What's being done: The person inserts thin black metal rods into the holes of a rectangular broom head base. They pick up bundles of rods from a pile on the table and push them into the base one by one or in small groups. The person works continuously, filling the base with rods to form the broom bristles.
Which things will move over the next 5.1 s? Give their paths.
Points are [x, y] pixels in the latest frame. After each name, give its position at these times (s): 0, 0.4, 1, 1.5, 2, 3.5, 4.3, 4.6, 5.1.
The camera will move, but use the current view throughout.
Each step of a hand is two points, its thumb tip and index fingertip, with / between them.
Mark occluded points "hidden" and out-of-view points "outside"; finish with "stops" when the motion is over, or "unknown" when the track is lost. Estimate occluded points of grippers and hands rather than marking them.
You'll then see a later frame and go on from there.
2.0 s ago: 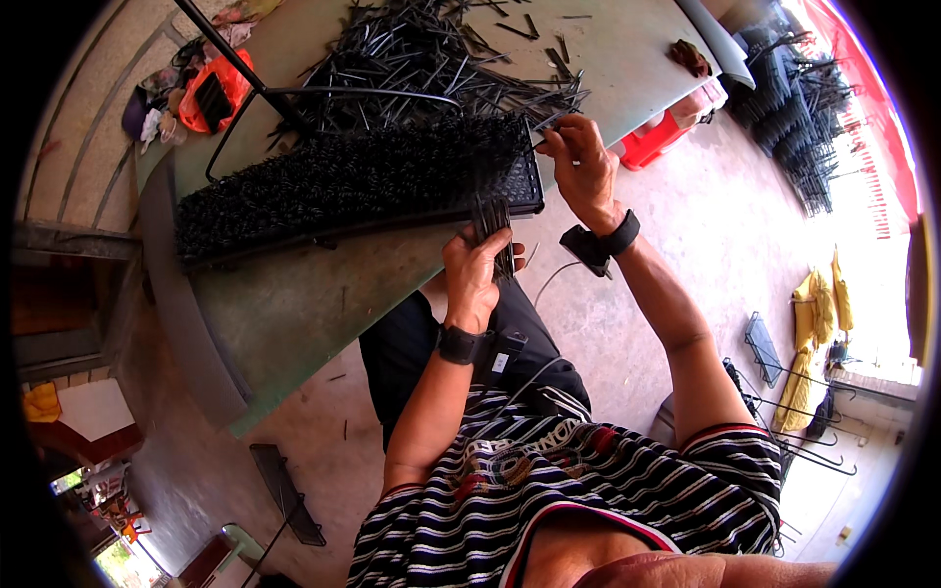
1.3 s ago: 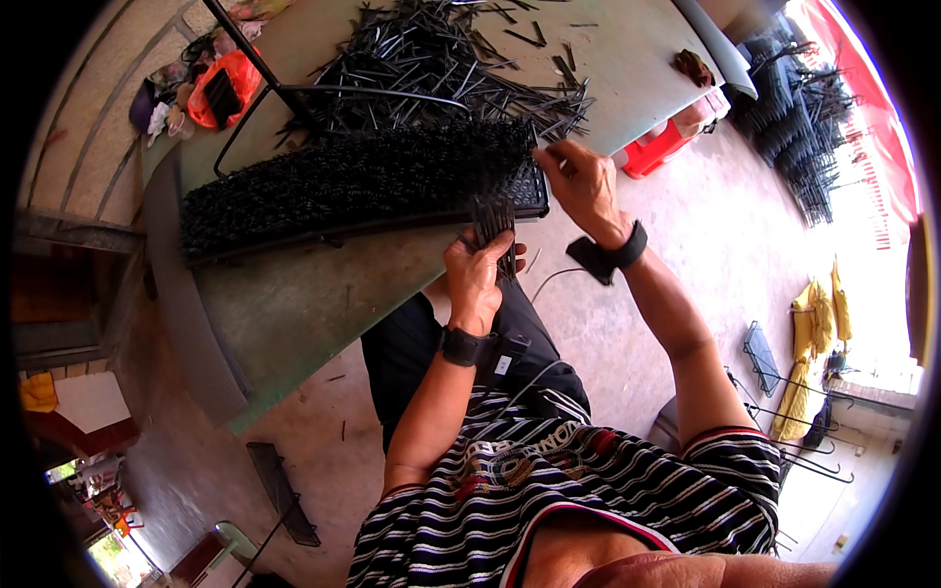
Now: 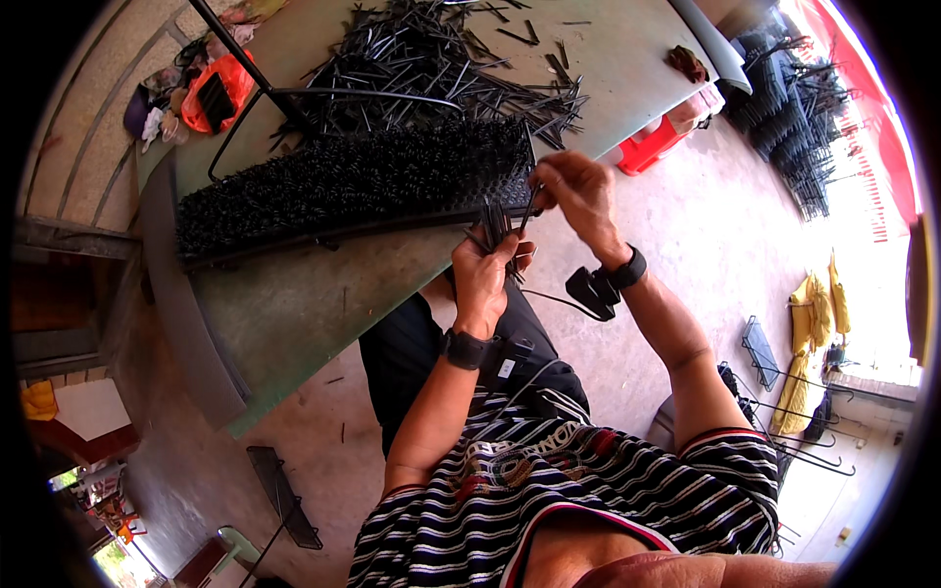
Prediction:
bundle of thin black rods: [497, 235] [495, 234] [495, 242] [515, 252] [464, 233] [448, 247] [460, 241] stops
thin black rod: [526, 213] [529, 163] hidden hidden hidden hidden hidden hidden hidden
left hand: [514, 233]/[512, 225] [507, 233]/[511, 226] [507, 245]/[514, 242] [502, 243]/[520, 230] [482, 230]/[486, 232] [459, 248]/[464, 238] [472, 243]/[477, 240] stops
right hand: [541, 170]/[539, 170] [540, 152]/[542, 142] [529, 214]/[499, 192] [535, 262]/[531, 253] [499, 258]/[523, 262] [469, 194]/[471, 188] [478, 202]/[482, 203] stops

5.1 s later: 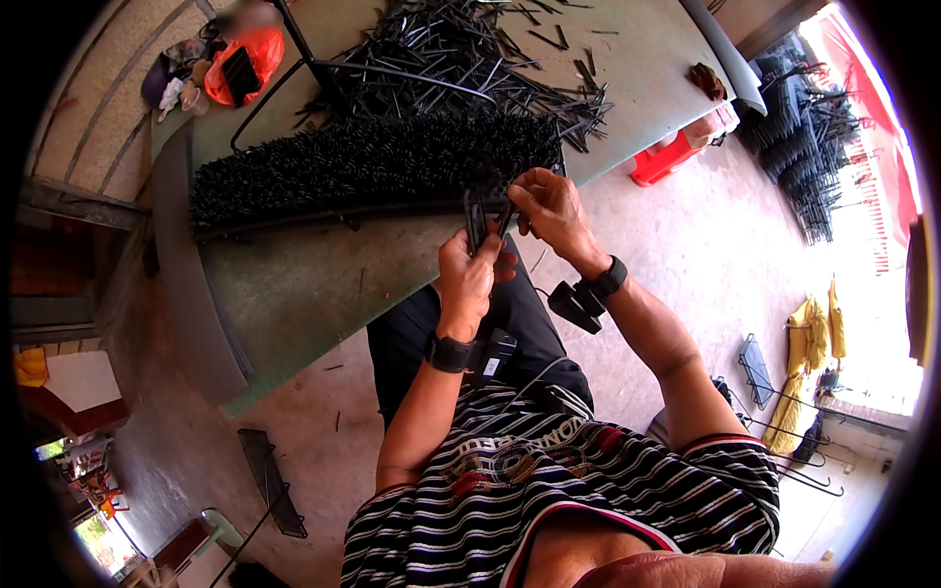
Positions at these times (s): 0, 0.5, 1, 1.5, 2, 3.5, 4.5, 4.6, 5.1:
thin black rod: hidden hidden hidden hidden hidden hidden hidden [518, 221] [525, 165]
right hand: [512, 192]/[513, 194] [512, 208]/[512, 191] [515, 212]/[519, 193] [519, 219]/[520, 196] [518, 219]/[518, 204] [522, 186]/[522, 183] [513, 194]/[516, 189] [524, 188]/[523, 182] [529, 158]/[537, 150]

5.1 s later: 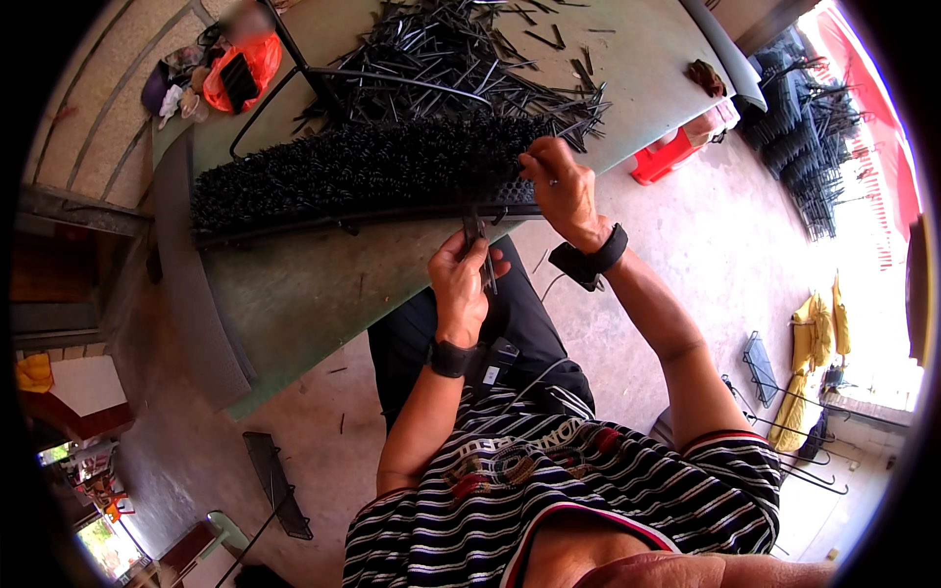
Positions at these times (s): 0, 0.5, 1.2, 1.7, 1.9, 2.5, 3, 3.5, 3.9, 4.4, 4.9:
bundle of thin black rods: [476, 240] [487, 235] [477, 239] [488, 227] [504, 228] [511, 228] [500, 227] hidden hidden hidden hidden
thin black rod: hidden hidden hidden hidden hidden hidden hidden [537, 230] [562, 204] [562, 163] [548, 157]
left hand: [482, 238]/[484, 226] [497, 234]/[495, 225] [480, 231]/[477, 224] [495, 231]/[495, 230] [506, 234]/[511, 231] [515, 240]/[522, 234] [502, 233]/[510, 227] [541, 241]/[551, 241] [541, 236]/[552, 235] [544, 243]/[552, 241] [540, 244]/[547, 241]
right hand: [525, 160]/[533, 152] [502, 220]/[506, 215] [524, 175]/[523, 159] [534, 286]/[509, 275] [545, 264]/[532, 255] [569, 147]/[568, 143] [552, 167]/[541, 156] [540, 233]/[534, 230] [573, 185]/[567, 182] [570, 161]/[567, 153] [556, 163]/[553, 146]

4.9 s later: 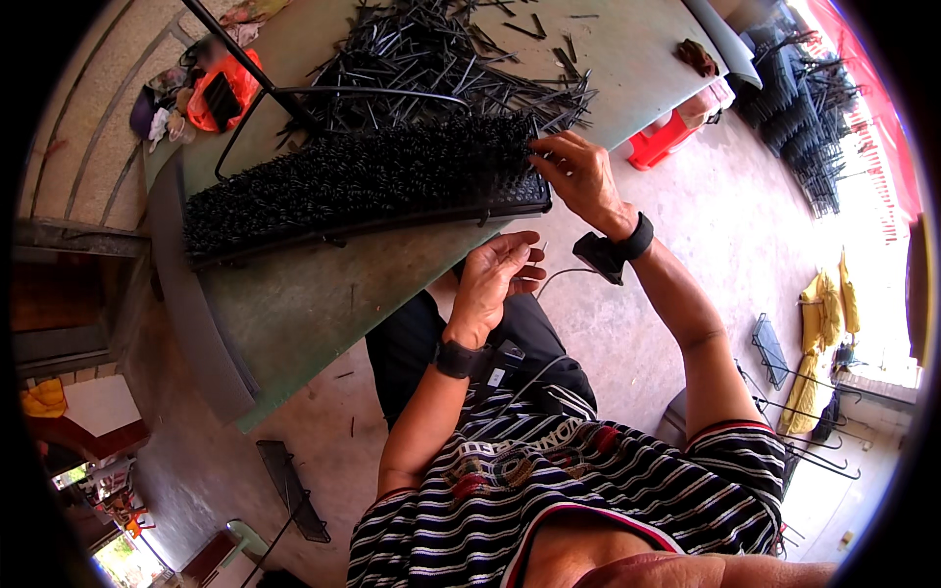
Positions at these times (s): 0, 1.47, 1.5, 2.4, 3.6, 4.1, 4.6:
thin black rod: hidden hidden hidden [566, 61] [549, 138] [537, 131] hidden
left hand: [527, 245]/[535, 241] [409, 291]/[396, 284] stops
right hand: [538, 160]/[534, 142] [583, 129]/[580, 128] [582, 126]/[580, 125] [567, 91]/[562, 89] [566, 141]/[561, 134] [550, 135]/[552, 129] [509, 102]/[501, 49]

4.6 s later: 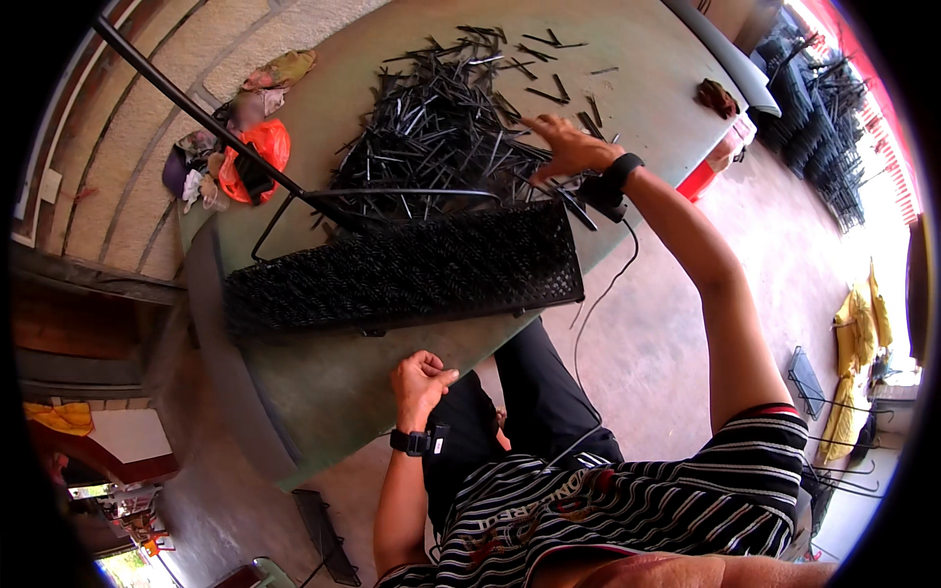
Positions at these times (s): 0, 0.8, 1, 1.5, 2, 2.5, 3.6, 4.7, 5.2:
thick bundle of black rods: hidden hidden hidden hidden [502, 150] [501, 153] [438, 116] [411, 125] [351, 368]
left hand: [454, 374]/[440, 370] [455, 379]/[441, 376] [456, 378]/[442, 375] [456, 377]/[443, 374] [451, 359]/[442, 357] [417, 238]/[427, 231] [419, 97]/[428, 104] [415, 83]/[415, 92] [386, 367]/[376, 361]
right hand: [537, 180]/[526, 122] [507, 207]/[468, 197] [516, 175]/[488, 161] [527, 184]/[504, 115] [518, 169]/[523, 137] [520, 162]/[517, 140] [463, 113]/[452, 101] [557, 115]/[549, 86] [413, 451]/[399, 364]

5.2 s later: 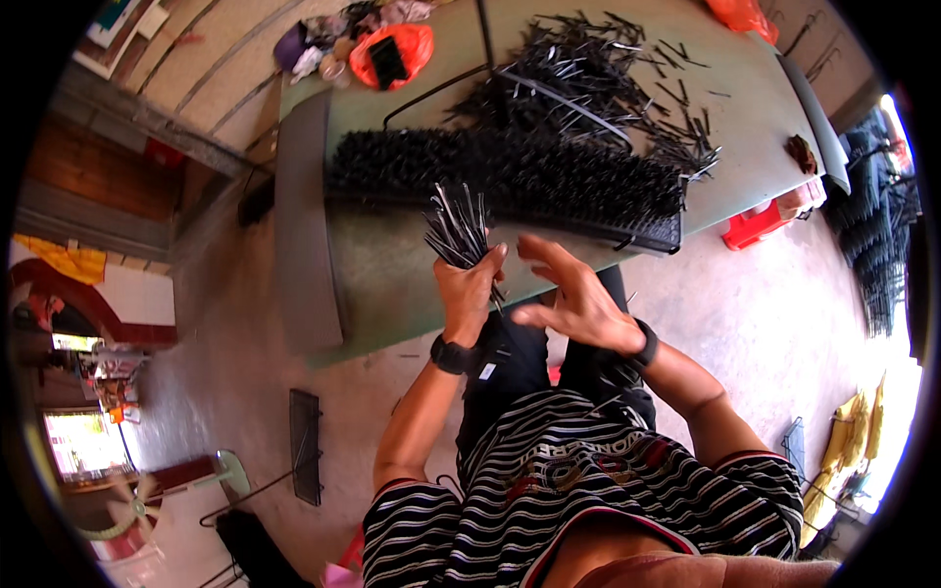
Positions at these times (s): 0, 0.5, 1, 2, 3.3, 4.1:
thick bundle of black rods: [463, 240] [456, 262] [448, 262] [581, 278] [601, 258] [602, 260]
left hand: [500, 247]/[490, 241] [476, 262]/[454, 246] [471, 266]/[461, 263] [602, 279]/[604, 265] [627, 266]/[620, 253] [630, 268]/[621, 257]
right hand: [518, 323]/[527, 240] [433, 289]/[442, 238] [446, 278]/[451, 236] [651, 273]/[646, 261] [667, 204]/[668, 198] [684, 204]/[685, 197]

